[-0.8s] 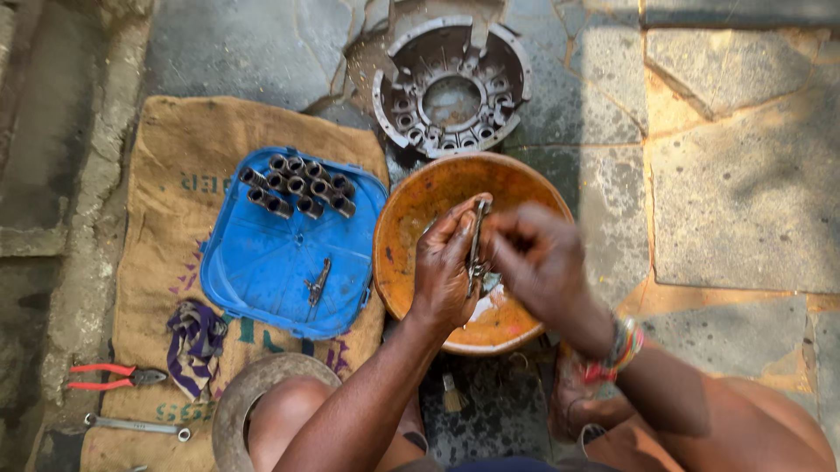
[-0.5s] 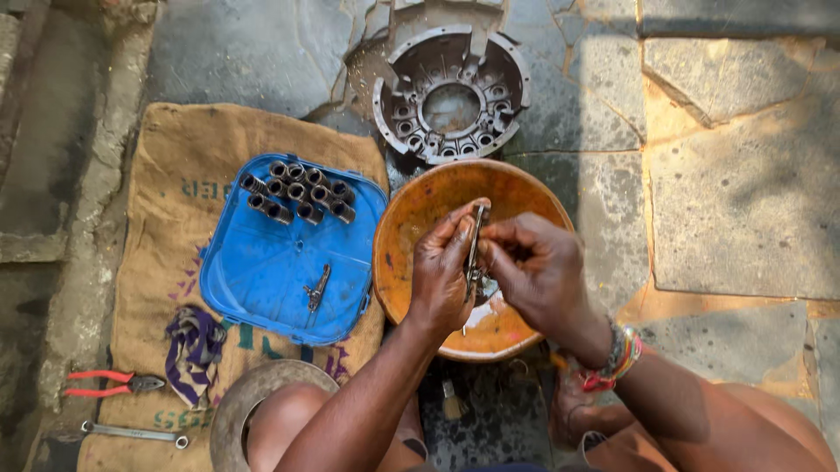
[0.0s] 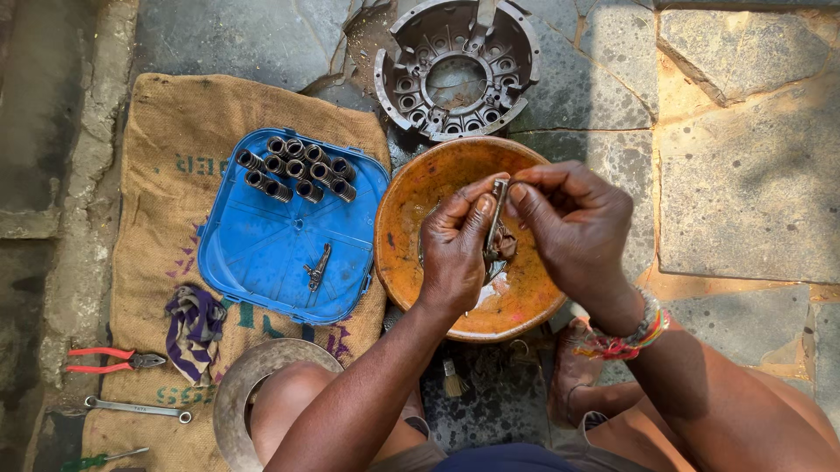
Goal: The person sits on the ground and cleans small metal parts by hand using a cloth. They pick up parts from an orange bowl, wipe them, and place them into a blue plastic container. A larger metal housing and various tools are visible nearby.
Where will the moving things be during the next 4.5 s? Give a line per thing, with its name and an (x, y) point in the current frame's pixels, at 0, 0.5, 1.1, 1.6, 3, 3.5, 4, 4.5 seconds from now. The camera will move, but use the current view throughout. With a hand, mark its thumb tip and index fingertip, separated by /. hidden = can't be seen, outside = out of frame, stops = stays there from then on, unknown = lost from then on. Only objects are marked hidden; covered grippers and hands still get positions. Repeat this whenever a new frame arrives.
dark metal clutch lever: (493, 226) (477, 234) (481, 234) (479, 234) (470, 216) (473, 223) (473, 221) (456, 205)
small reddish cloth scrap: hidden hidden hidden hidden (520, 227) (508, 220) (508, 219) (504, 214)
left hand: (493, 201)/(503, 179) (468, 201)/(485, 181) (474, 199)/(500, 179) (472, 198)/(496, 190) (470, 205)/(483, 181) (484, 221)/(490, 197) (493, 212)/(501, 188) (462, 193)/(473, 164)
right hand: (517, 192)/(519, 181) (492, 230)/(491, 222) (499, 227)/(495, 215) (493, 248)/(484, 237) (521, 213)/(515, 205) (509, 211)/(510, 207) stops

